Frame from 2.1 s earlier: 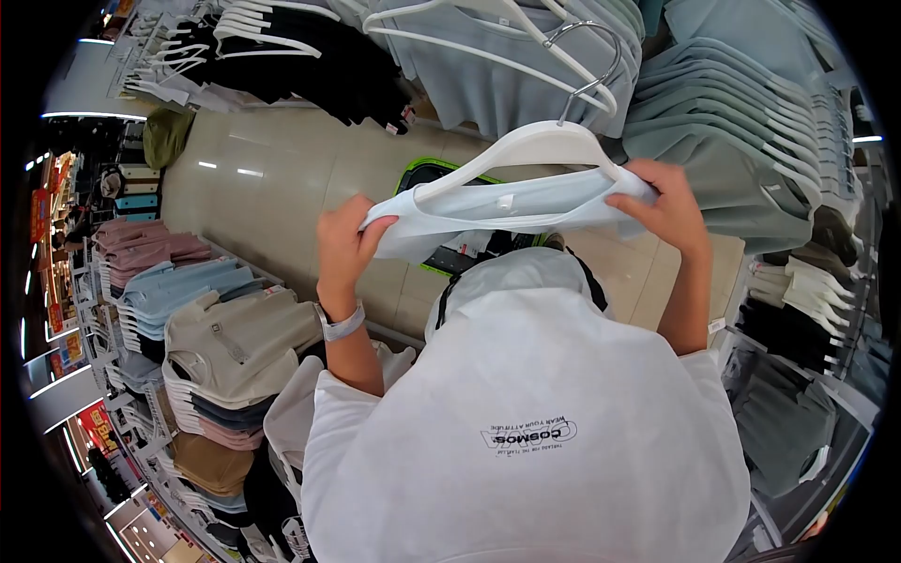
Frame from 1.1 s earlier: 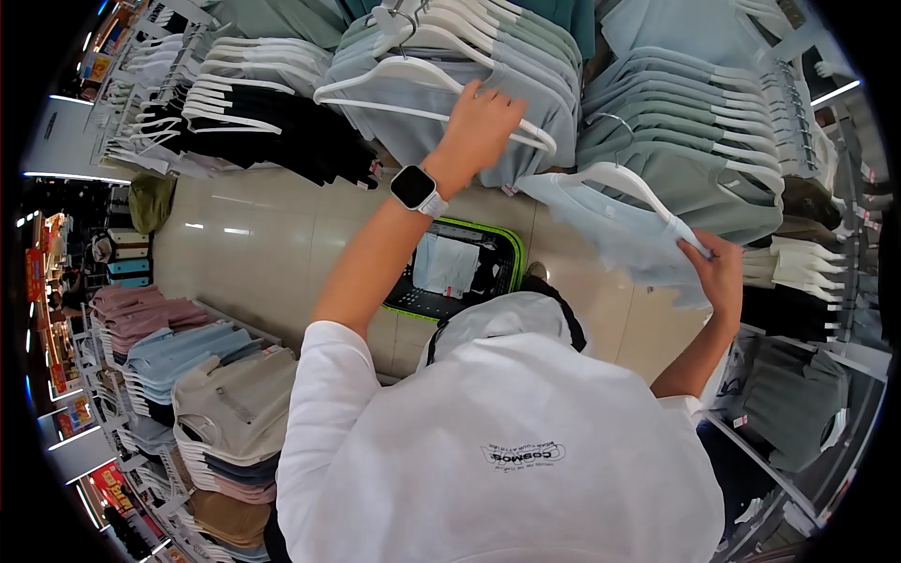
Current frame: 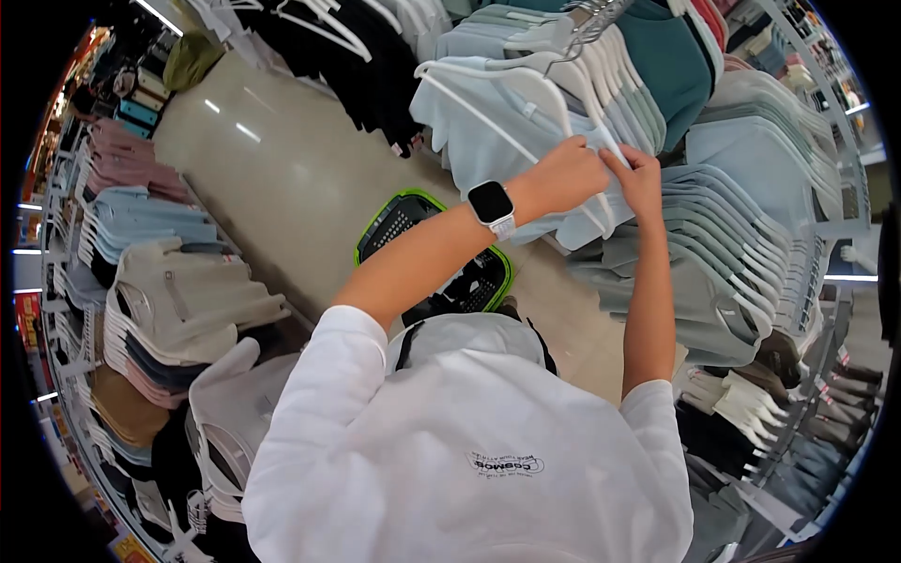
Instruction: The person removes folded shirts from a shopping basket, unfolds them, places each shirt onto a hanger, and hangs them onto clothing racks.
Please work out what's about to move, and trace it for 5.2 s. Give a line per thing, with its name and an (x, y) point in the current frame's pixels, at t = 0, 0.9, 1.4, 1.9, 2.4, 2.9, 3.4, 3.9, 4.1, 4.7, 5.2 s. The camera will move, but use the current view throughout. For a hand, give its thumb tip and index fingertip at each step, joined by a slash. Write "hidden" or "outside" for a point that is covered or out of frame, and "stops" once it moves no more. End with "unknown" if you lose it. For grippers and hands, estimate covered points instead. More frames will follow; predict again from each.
light blue T-shirt: (493, 134) (517, 150) stops
white T-shirt: (437, 266) (437, 266) (437, 266) (440, 263) (449, 272) (424, 278) (422, 278) (388, 281) (392, 265) (304, 223) (232, 202)
left hand: (584, 187)/(582, 188) (445, 310)/(439, 306) (431, 286)/(426, 279) (414, 269)/(409, 267) (463, 277)/(459, 277) (377, 267)/(365, 262) (373, 263)/(389, 256) (367, 284)/(359, 267) (393, 305)/(381, 285) (233, 206)/(242, 195) (190, 177)/(201, 184)
right hand: (604, 154)/(605, 155) (462, 322)/(465, 322) (455, 276)/(455, 272) (456, 294)/(458, 293) (450, 256)/(442, 267) (423, 252)/(408, 260) (425, 247)/(408, 248) (444, 281)/(450, 270) (376, 304)/(381, 279) (334, 198)/(340, 198) (191, 203)/(201, 184)

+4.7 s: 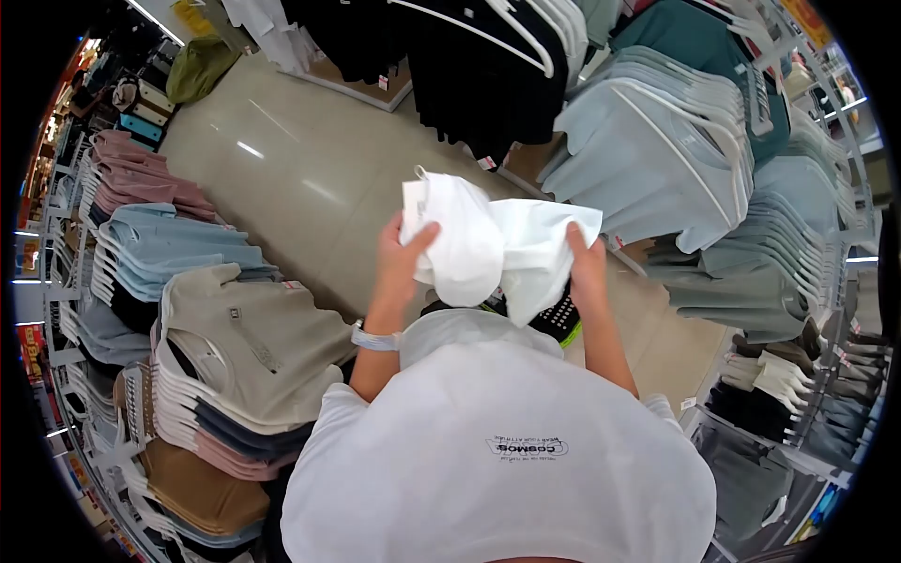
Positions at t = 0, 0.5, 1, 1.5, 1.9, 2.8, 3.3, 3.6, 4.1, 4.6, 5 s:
white T-shirt: (493, 246) (376, 213) (309, 125) (256, 58) (219, 60) (251, 60) (271, 41) (291, 44) (318, 36) (336, 30) (358, 9)
left hand: (439, 225)/(436, 210) (358, 178)/(379, 191) (262, 108)/(246, 124) (211, 45)/(200, 59) (184, 62)/(184, 60) (232, 40)/(233, 42) (260, 27)/(265, 30) (270, 17)/(276, 23) (285, 15)/(289, 20) (298, 19)/(299, 21) (316, 5)/(320, 5)
right hand: (574, 223)/(562, 222) (363, 218)/(366, 191) (359, 90)/(368, 87) (318, 11)/(318, 15) (257, 19)/(266, 11) (253, 90)/(262, 75) (302, 29)/(310, 28) (329, 47)/(327, 41) (359, 44)/(371, 39) (393, 33)/(392, 29) (402, 16)/(405, 13)

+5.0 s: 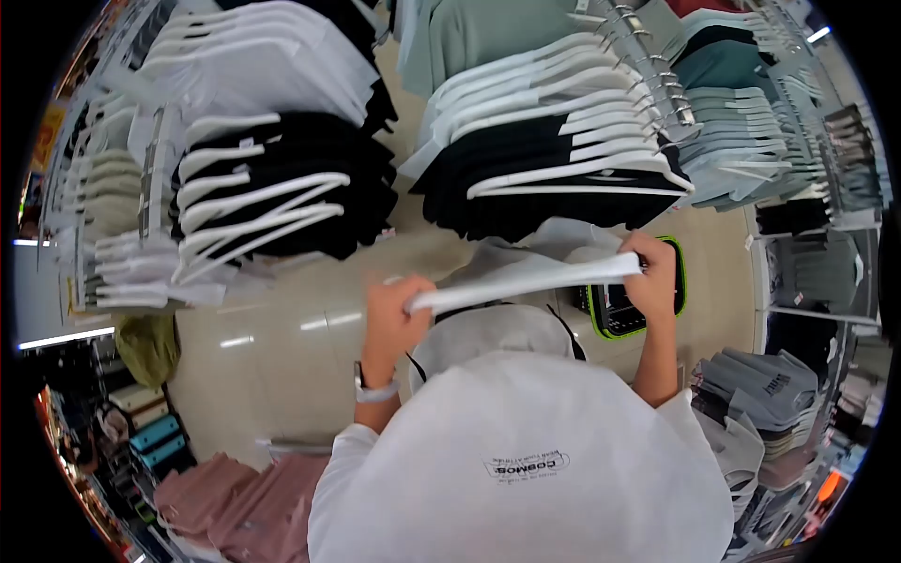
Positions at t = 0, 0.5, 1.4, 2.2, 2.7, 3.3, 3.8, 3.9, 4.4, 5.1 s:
white T-shirt: (528, 274) (527, 263) (540, 251) (587, 234) (605, 236) (552, 264) (542, 260) (549, 259) (586, 258) (601, 255)
white plastic hanger: (626, 163) (642, 161) (751, 146) (696, 259) (588, 257) (538, 282) (431, 261) (437, 263) (480, 266) (613, 223)
left hand: (422, 301)/(430, 295) (525, 293)/(534, 296) (526, 242)/(513, 260) (579, 256)/(568, 263) (616, 266)/(600, 258) (575, 294)/(558, 272) (424, 253)/(401, 253) (433, 262)/(414, 255) (522, 256)/(489, 249) (514, 235)/(510, 208)
right hand: (626, 264)/(622, 257) (694, 139)/(685, 134) (770, 162)/(776, 157) (709, 264)/(717, 247) (614, 264)/(612, 251) (586, 257)/(569, 244) (642, 256)/(632, 249) (651, 255)/(644, 249) (660, 273)/(653, 245) (671, 250)/(679, 242)

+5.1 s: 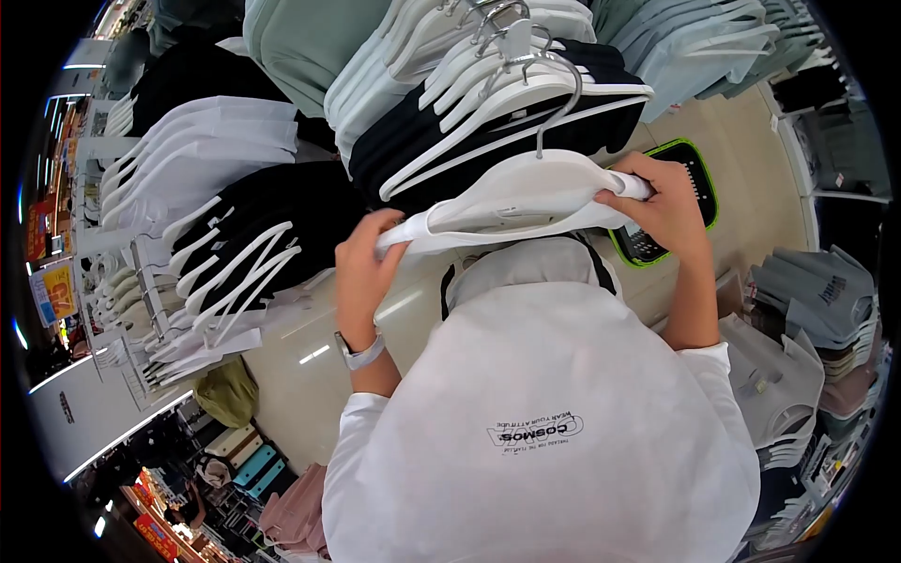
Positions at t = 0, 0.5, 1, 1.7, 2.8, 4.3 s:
white T-shirt: (507, 229) (553, 240) (687, 193) (721, 121) (479, 84) (526, 58)
white plastic hanger: (542, 172) (616, 184) (736, 137) (750, 57) (526, 44) hidden
empty white hanger: (514, 99) (514, 99) (532, 93) (508, 123) (542, 98) (542, 98)
bunch of black shirts on hangers: (472, 141) (472, 141) (511, 137) (525, 132) (503, 137) (503, 137)
left hand: (411, 236)/(394, 213) (450, 246)/(439, 247) (525, 116)/(462, 43) (466, 138)/(452, 97) (466, 117)/(417, 68) (439, 245)/(443, 245)
right hand: (605, 192)/(617, 177) (667, 216)/(667, 193) (772, 201)/(776, 175) (791, 108)/(789, 83) (571, 42)/(567, 34) (648, 171)/(643, 170)

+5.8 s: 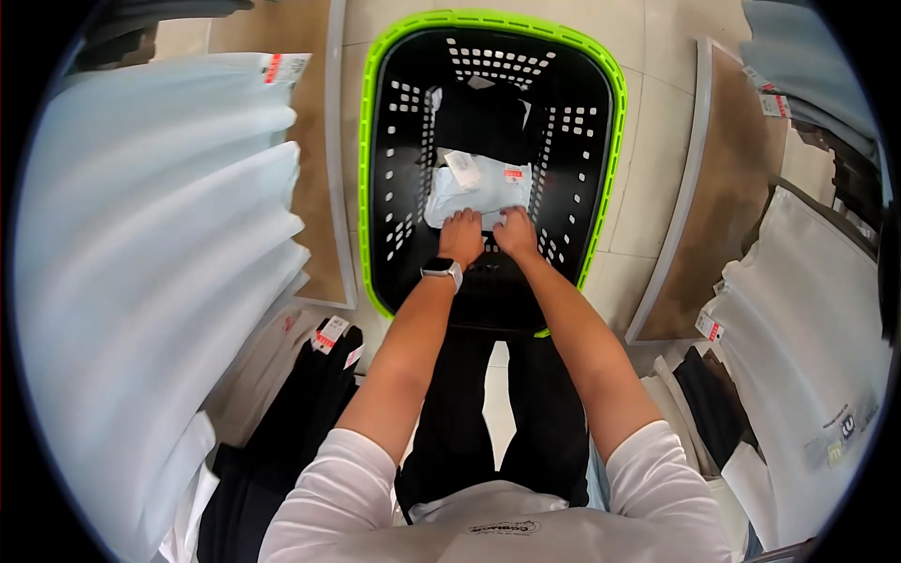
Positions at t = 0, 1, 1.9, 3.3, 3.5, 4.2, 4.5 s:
black T-shirt: (481, 124) (492, 140) outside outside outside outside outside
left hand: (475, 235)/(476, 222) (440, 172)/(483, 175) outside outside outside outside outside
right hand: (501, 224)/(503, 212) (479, 208)/(484, 224) (475, 558)/(439, 541) outside outside outside unknown

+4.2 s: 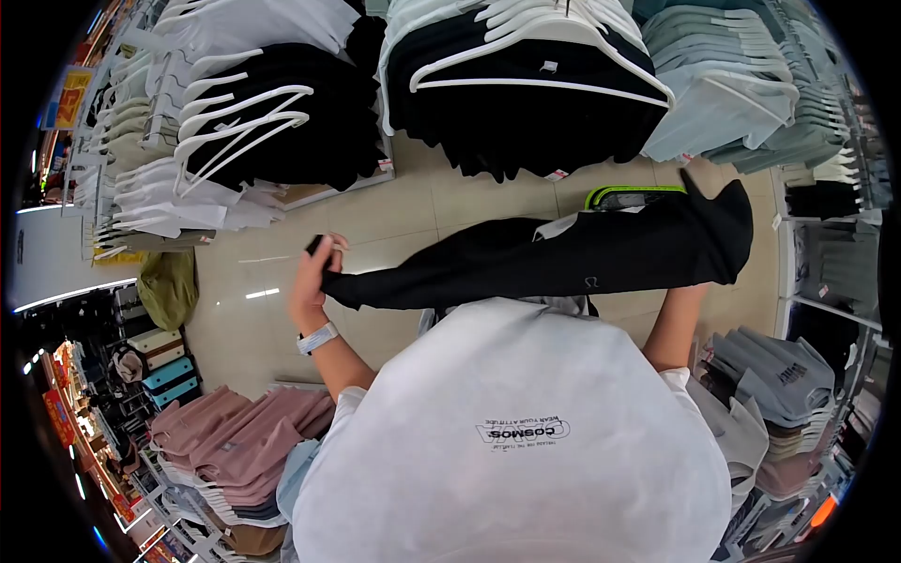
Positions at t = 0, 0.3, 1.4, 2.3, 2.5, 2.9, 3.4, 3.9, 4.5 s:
black T-shirt: (549, 260) (590, 293) (598, 264) (505, 248) (490, 242) (511, 237) (513, 246) (516, 233) (535, 210)
left hand: (328, 238)/(341, 247) (452, 284)/(453, 266) (492, 197)/(495, 194) (493, 245)/(492, 251) (477, 237)/(477, 247) (495, 237)/(492, 245) (504, 241)/(510, 245) (490, 237)/(495, 236) (469, 214)/(460, 223)
right hand: (701, 207)/(702, 196) (753, 295)/(744, 313) (726, 247)/(702, 240) (596, 241)/(589, 226) (580, 275)/(573, 275) (572, 289)/(550, 262) (540, 254)/(527, 249) (574, 211)/(567, 190) (608, 59)/(628, 42)

